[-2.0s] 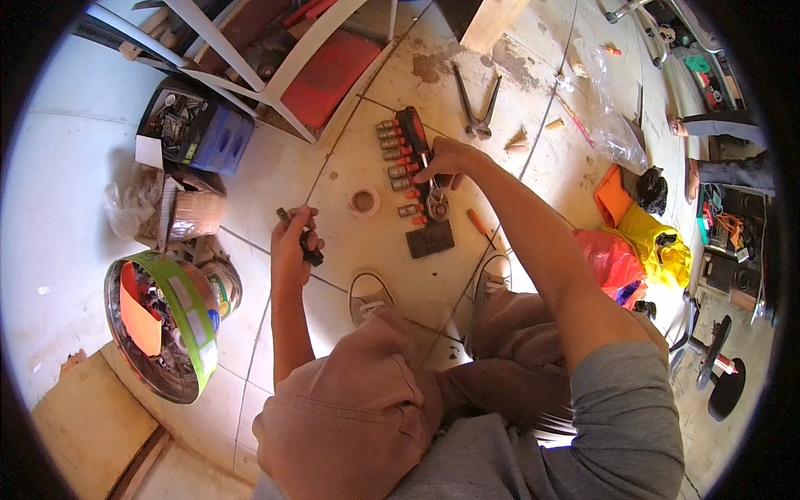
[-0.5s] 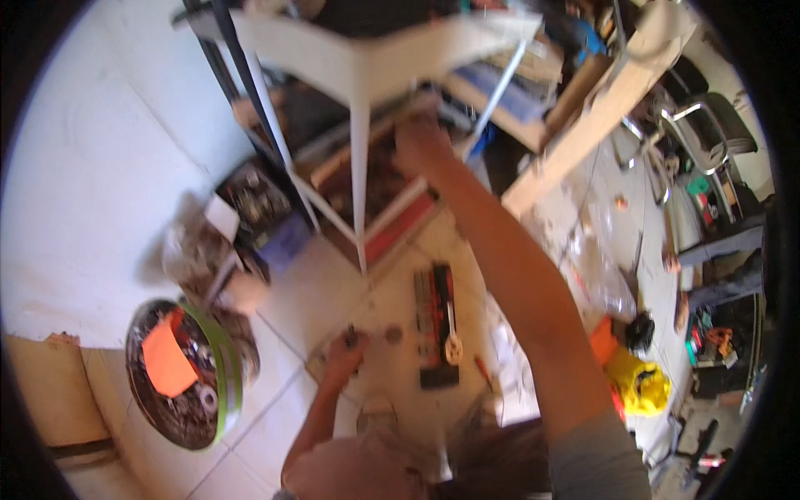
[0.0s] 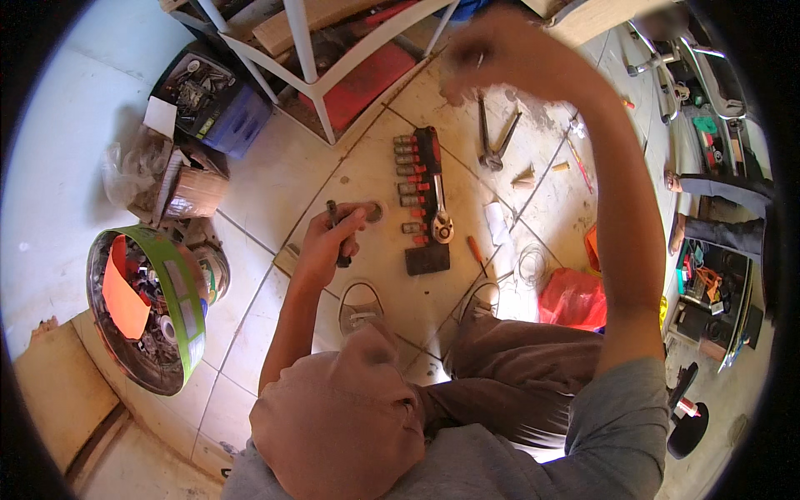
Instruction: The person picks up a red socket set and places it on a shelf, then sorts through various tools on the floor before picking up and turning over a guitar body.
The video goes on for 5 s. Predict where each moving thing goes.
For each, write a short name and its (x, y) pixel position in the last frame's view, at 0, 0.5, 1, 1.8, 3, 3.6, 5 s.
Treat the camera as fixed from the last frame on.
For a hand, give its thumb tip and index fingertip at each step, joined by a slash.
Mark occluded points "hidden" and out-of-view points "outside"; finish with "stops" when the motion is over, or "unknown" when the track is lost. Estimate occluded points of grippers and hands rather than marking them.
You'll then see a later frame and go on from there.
ratchet wrench with red and black handle: (438, 187) (444, 186) (440, 187) (439, 188) (462, 195) (479, 195) (479, 195)
black cross-shaped puller tool: (338, 232) (383, 241) (393, 232) (393, 221) (396, 223) (395, 223) (385, 219)
left hand: (363, 211)/(370, 216) (399, 239)/(396, 247) (408, 227)/(392, 219) (402, 221)/(391, 207) (407, 223)/(395, 210) (405, 223)/(396, 211) (399, 215)/(389, 222)
right hand: (450, 83)/(459, 68) (434, 211)/(448, 196) (435, 211)/(453, 199) (433, 209)/(450, 198) (454, 217)/(464, 211) (423, 222)/(452, 213) (416, 213)/(430, 208)

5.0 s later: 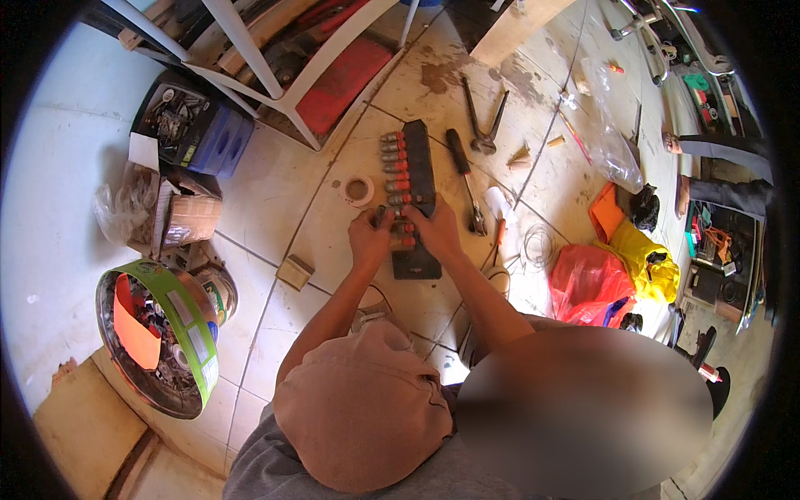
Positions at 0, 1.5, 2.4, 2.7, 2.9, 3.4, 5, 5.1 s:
black cross-shaped puller tool: (378, 219) (376, 237) (384, 210) (371, 221) (369, 221) (371, 228) (356, 225) (357, 226)
right hand: (407, 209)/(420, 201) (418, 204)/(419, 190) (420, 198)/(417, 194) (413, 198)/(418, 196) (410, 203)/(430, 206) (448, 126)/(462, 134) outside outside

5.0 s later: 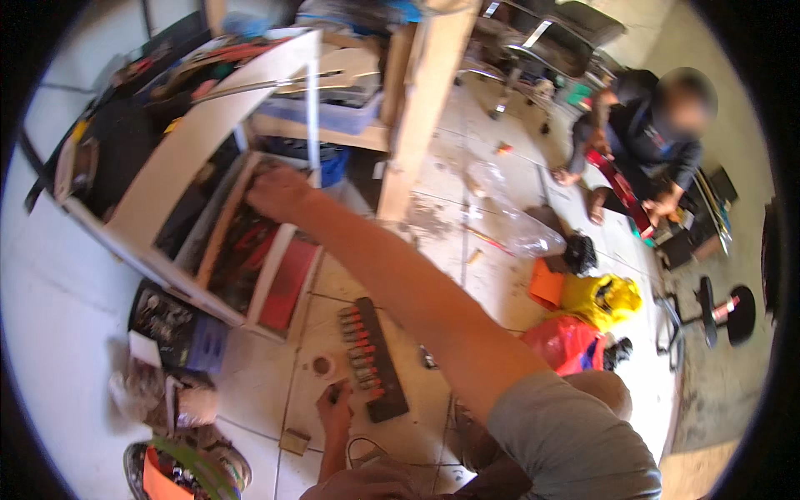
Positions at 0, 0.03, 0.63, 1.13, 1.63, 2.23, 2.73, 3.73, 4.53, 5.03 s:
black cross-shaped puller tool: (334, 394) (335, 394) (343, 392) (341, 402) (353, 400) (346, 400) (347, 401) (350, 413) stops
small metal socket: hidden hidden (347, 362) (357, 393) stops
left hand: (351, 384)/(352, 383) (349, 384)/(350, 383) (336, 365)/(349, 365) (354, 398)/(347, 401) (365, 398)/(352, 395) (360, 395)/(358, 402) (358, 391)/(361, 404) (359, 394)/(360, 397) (357, 394)/(356, 395) (363, 391)/(365, 395)
right hand: (271, 201)/(272, 201) (267, 202)/(269, 202) (356, 349)/(354, 332) (384, 371)/(396, 355) (377, 387)/(399, 363) (369, 367)/(372, 369) (372, 363)/(374, 370) stops

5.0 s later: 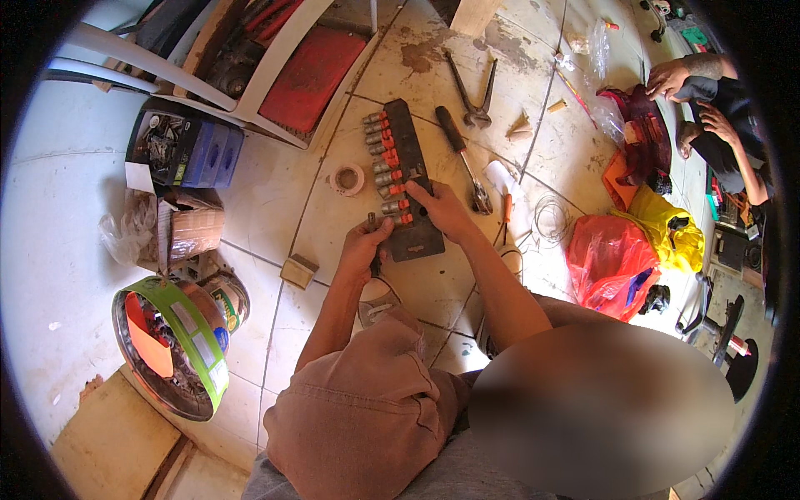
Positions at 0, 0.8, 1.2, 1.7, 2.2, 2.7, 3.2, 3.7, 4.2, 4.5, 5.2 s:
black and red socket set holder: (404, 180) (414, 181) (414, 181) (410, 187) (412, 185) (411, 182) (418, 181) (427, 182) (407, 204) (412, 194) (415, 189)
ratchet wrench with red and black handle: (464, 157) (464, 157) (464, 157) (464, 157) (464, 157) (464, 157) (464, 157) (464, 157) (464, 157) (464, 157) (435, 151)
black cross-shaped puller tool: (374, 244) (378, 207) (380, 205) (377, 208) (380, 208) (381, 209) (385, 201) (382, 217) (392, 228) (382, 213) (383, 196)
left hand: (391, 219)/(393, 224) (391, 204)/(374, 198) (393, 204)/(380, 195) (395, 204)/(387, 219) (396, 204)/(391, 213) (399, 201)/(391, 224) (402, 191)/(396, 220) (391, 184)/(400, 197) (401, 199)/(407, 199) (395, 192)/(391, 202) (405, 188)/(395, 204)
right hand: (410, 182)/(406, 195) (425, 181)/(420, 186) (422, 183)/(420, 187) (420, 191)/(417, 192) (422, 194)/(423, 195) (422, 192)/(418, 187) (430, 190)/(422, 188) (445, 185)/(424, 195) (422, 207)/(417, 234) (470, 170)/(483, 172) (439, 174)/(452, 173)

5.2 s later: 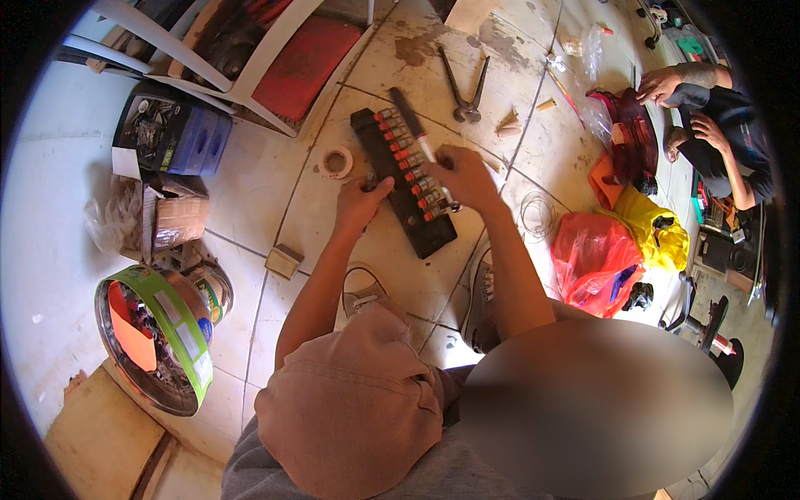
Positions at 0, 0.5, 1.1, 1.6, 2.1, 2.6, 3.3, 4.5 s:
black and red socket set holder: (401, 181) (398, 182) (407, 187) (401, 176) (349, 167) (346, 167) (352, 162) (353, 166)
ratchet wrench with red and black handle: (424, 144) (403, 163) (459, 135) (431, 144) (398, 135) (392, 136) (392, 141) (381, 139)
left hand: (391, 180)/(381, 196) (390, 179)/(382, 196) (385, 184)/(382, 195) (385, 164)/(399, 161) (354, 155)/(366, 152) (352, 157)/(363, 148) (357, 152)/(367, 149) (363, 159)/(363, 157)
right hand: (427, 166)/(439, 166) (402, 184)/(416, 179) (454, 151)/(461, 165) (434, 152)/(424, 168) (397, 147)/(392, 163) (396, 150)/(391, 158) (396, 157)/(391, 156) (391, 150)/(378, 155)

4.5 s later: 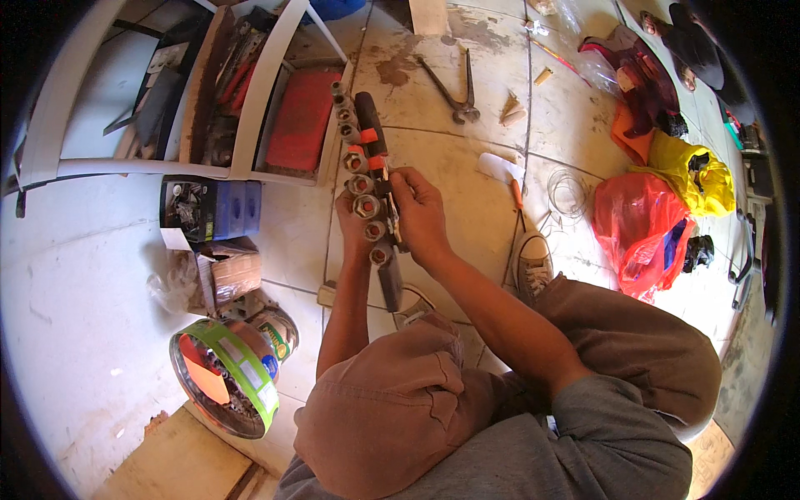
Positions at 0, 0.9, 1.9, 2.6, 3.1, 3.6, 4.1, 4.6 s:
black and red socket set holder: (370, 197) (433, 188) (454, 178) (446, 179) (450, 175) (459, 173) (413, 172) (413, 172)
black cross-shaped puller tool: hidden (401, 191) (401, 215) (393, 229) stops
wooden plank: (204, 82) (204, 82) (204, 82) (204, 82) (204, 82) (204, 82) (174, 123) (185, 106)
left hand: (377, 189)/(377, 187) (414, 179)/(408, 190) (415, 216)/(405, 210) (379, 221)/(379, 207) (308, 226)/(316, 220) (207, 215)/(208, 210) (168, 144)/(159, 149) (178, 131)/(169, 134)
right hand: (394, 176)/(385, 183) (461, 189)/(452, 191) (506, 159)/(474, 179) (490, 153)/(458, 187) (487, 147)/(463, 174) (481, 153)/(489, 183) (446, 74)/(467, 93) (248, 78)/(218, 71)

